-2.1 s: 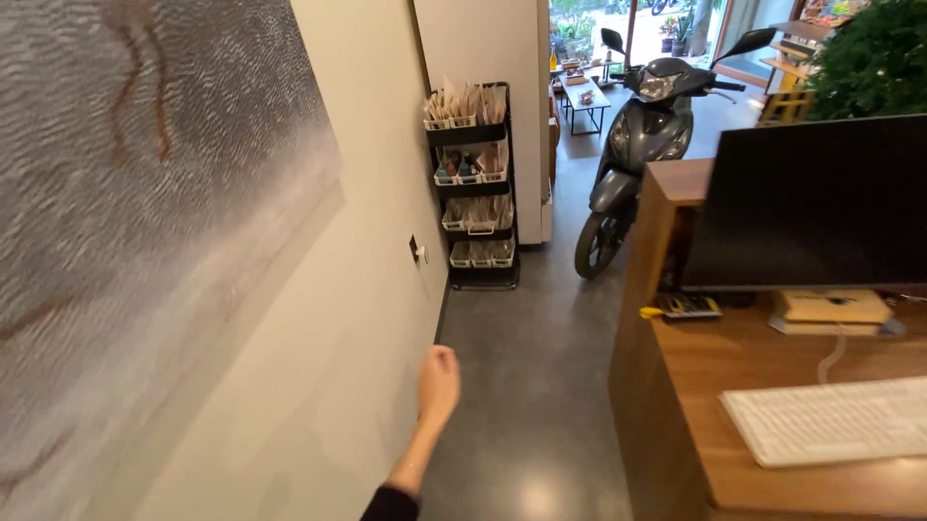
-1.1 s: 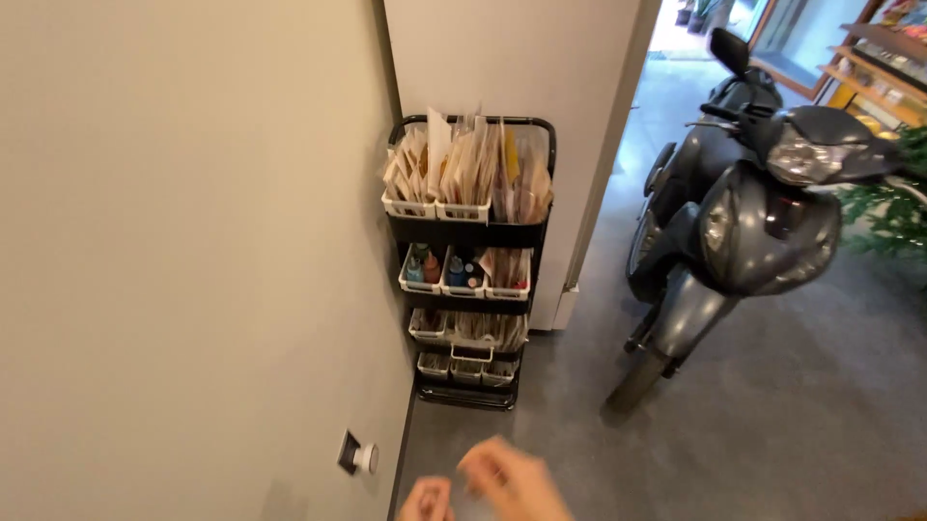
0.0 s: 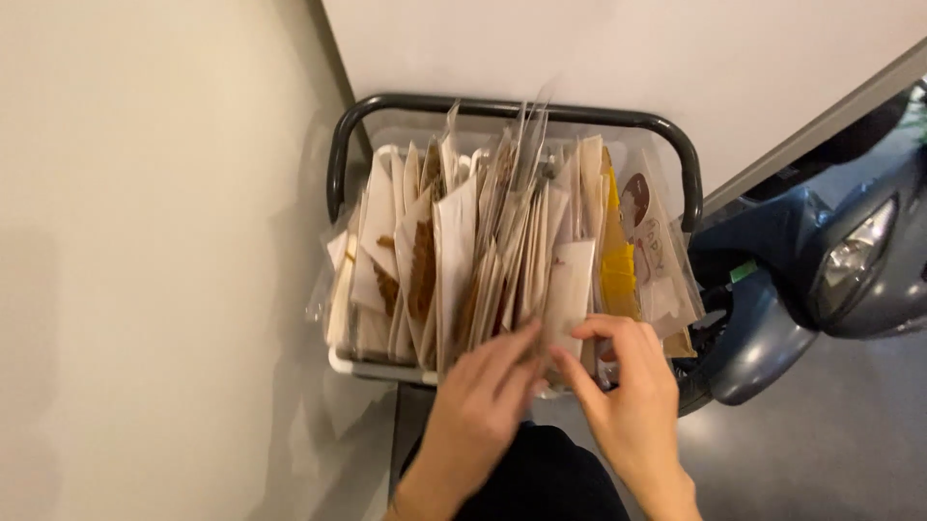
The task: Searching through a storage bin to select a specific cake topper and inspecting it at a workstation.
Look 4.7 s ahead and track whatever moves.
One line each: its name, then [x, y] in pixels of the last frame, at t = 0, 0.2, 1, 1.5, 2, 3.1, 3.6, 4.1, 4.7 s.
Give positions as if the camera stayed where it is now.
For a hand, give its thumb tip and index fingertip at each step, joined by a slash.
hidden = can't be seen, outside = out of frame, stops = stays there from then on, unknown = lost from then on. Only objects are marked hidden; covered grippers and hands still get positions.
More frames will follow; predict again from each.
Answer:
left hand: [548, 378]/[541, 349] [569, 382]/[574, 358] [532, 326]/[522, 302] [535, 368]/[546, 343] [480, 339]/[466, 300] [471, 315]/[473, 309] [479, 320]/[482, 303] [484, 318]/[486, 301] [492, 313]/[488, 304]
right hand: [563, 350]/[575, 339] [601, 350]/[608, 336] [649, 338]/[641, 327] [549, 346]/[556, 324] [519, 340]/[542, 316] [499, 319]/[517, 322] [554, 328]/[549, 333] [575, 330]/[577, 333] [511, 324]/[504, 315]

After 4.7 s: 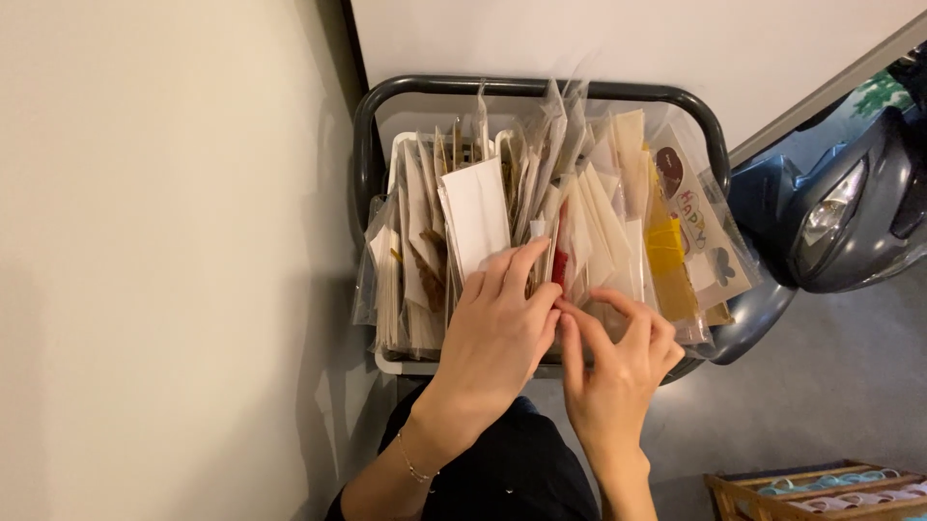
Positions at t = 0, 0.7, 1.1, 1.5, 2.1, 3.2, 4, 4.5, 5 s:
packet with red topper over a yellow patch: hidden [595, 296] [606, 289] [618, 288] hidden hidden hidden hidden hidden
packet with swirly red Happy topper and small gold sticker: hidden hidden hidden hidden [585, 292] [693, 271] [704, 280] [743, 357] [746, 379]
left hand: [549, 305]/[546, 297] [579, 312]/[540, 308] [558, 265]/[540, 263] [555, 289]/[541, 278] [609, 370]/[577, 297] [558, 306]/[574, 277] [568, 322]/[578, 295] [622, 394]/[622, 352] [637, 405]/[644, 362]
right hand: [572, 315]/[560, 306] [623, 307]/[643, 292] [662, 313]/[680, 295] [696, 309]/[710, 293] [655, 343]/[593, 303] [763, 327]/[789, 323] [794, 326]/[811, 332] [853, 393]/[859, 378] [851, 393]/[847, 366]

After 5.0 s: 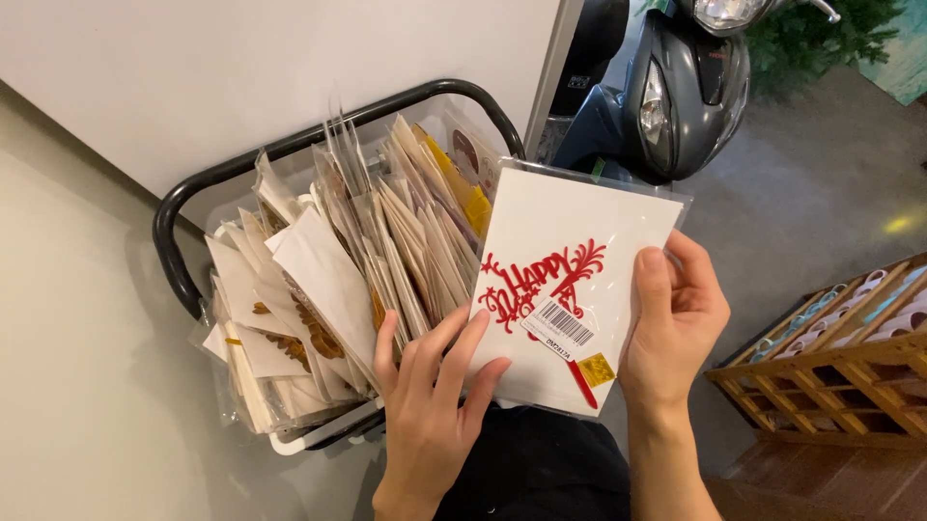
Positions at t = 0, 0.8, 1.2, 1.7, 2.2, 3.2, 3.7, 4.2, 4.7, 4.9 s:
packet with swirly red Happy topper and small gold sticker: [574, 287] [555, 295] [601, 276] [526, 247] hidden hidden hidden hidden hidden hidden
clear packet with white card and large yellow patch: hidden hidden hidden hidden hidden [423, 256] [446, 249] [622, 201] [751, 370] outside
red Happy New Year cake topper with stars: hidden hidden hidden hidden hidden [414, 264] [437, 260] [628, 209] [730, 380] [915, 451]
left hand: [502, 358]/[484, 318] [506, 390]/[486, 362] [488, 350]/[481, 331] [400, 322]/[405, 305] [391, 308]/[372, 281] [392, 312]/[375, 293] [407, 306]/[383, 295] [501, 356]/[448, 378] [645, 423]/[670, 390] [803, 492]/[842, 464]
right hand: [652, 254]/[648, 233] [626, 246]/[614, 238] [694, 250]/[697, 243] [604, 277]/[631, 292] [446, 289]/[440, 264] [441, 299]/[439, 266] [456, 244]/[466, 233] [732, 229]/[709, 266] [845, 418]/[795, 388] outside/[871, 479]

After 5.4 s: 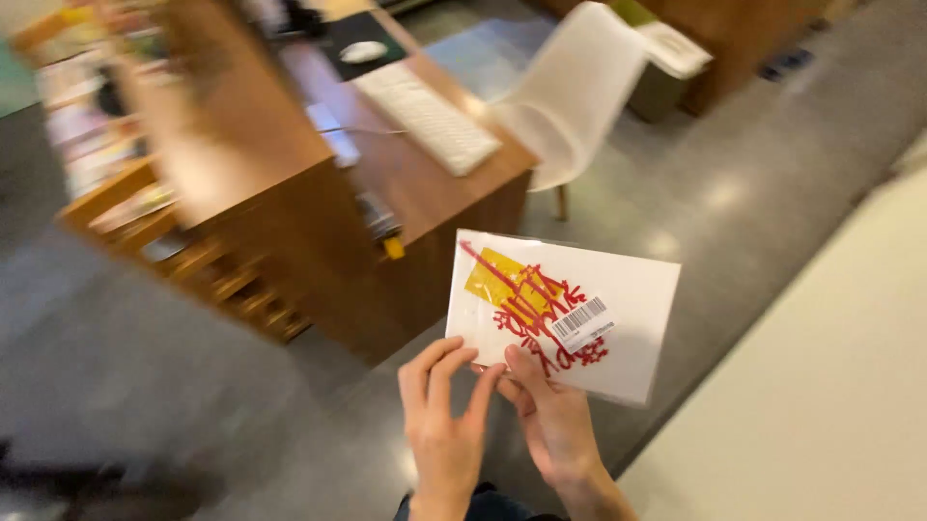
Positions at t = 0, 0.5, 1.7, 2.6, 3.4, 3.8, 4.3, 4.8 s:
clear packet with white card and large yellow patch: [561, 314] [697, 137] outside outside outside outside outside outside
red Happy New Year cake topper with stars: [543, 313] [680, 141] outside outside outside outside outside outside
left hand: [486, 374]/[463, 358] [620, 148]/[622, 137] outside outside outside outside outside outside
right hand: [500, 359]/[496, 346] [644, 160]/[660, 157] outside outside outside outside outside outside

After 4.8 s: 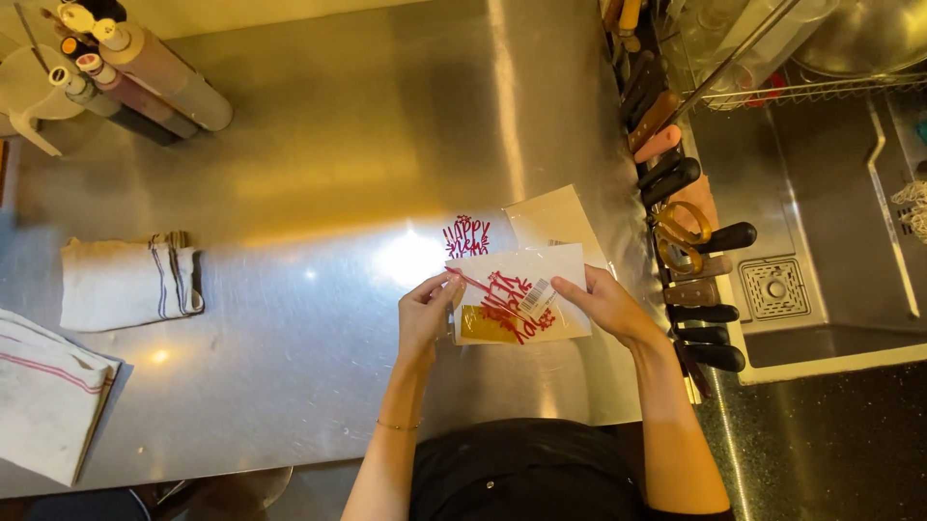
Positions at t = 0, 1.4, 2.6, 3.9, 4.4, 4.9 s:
clear packet with white card and large yellow patch: [519, 295] [556, 290] stops
red Happy New Year cake topper with stars: [514, 304] [471, 322] [408, 279] [431, 273] [435, 264] [453, 266]
left hand: [467, 276]/[463, 275] [502, 377]/[503, 375] [468, 352]/[461, 338] [487, 346]/[477, 331] [486, 354]/[480, 339] [493, 364]/[485, 345]
right hand: [548, 276]/[542, 282] [495, 343]/[490, 329] [484, 361]/[479, 362] [492, 357]/[495, 354] [492, 370]/[490, 370] [491, 378]/[490, 375]

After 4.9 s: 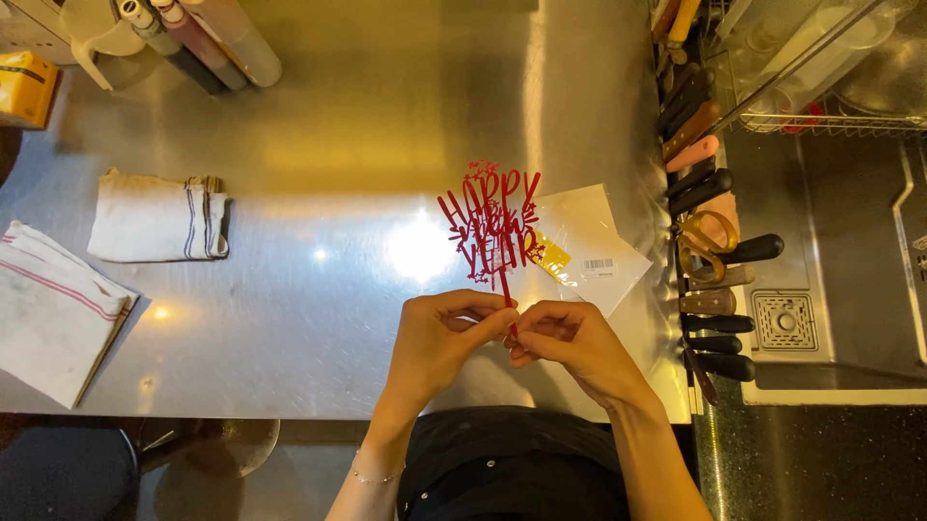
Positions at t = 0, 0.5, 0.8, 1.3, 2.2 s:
red Happy New Year cake topper with stars: [492, 224] [493, 225] [469, 232] [462, 224] [486, 214]
left hand: [522, 320]/[514, 304] [520, 312]/[511, 296] [522, 304]/[513, 296] [509, 305]/[502, 294] [516, 298]/[510, 296]
right hand: [513, 339]/[512, 336] [512, 331]/[516, 329] [515, 322]/[522, 325] [515, 308]/[510, 308] [511, 316]/[515, 315]

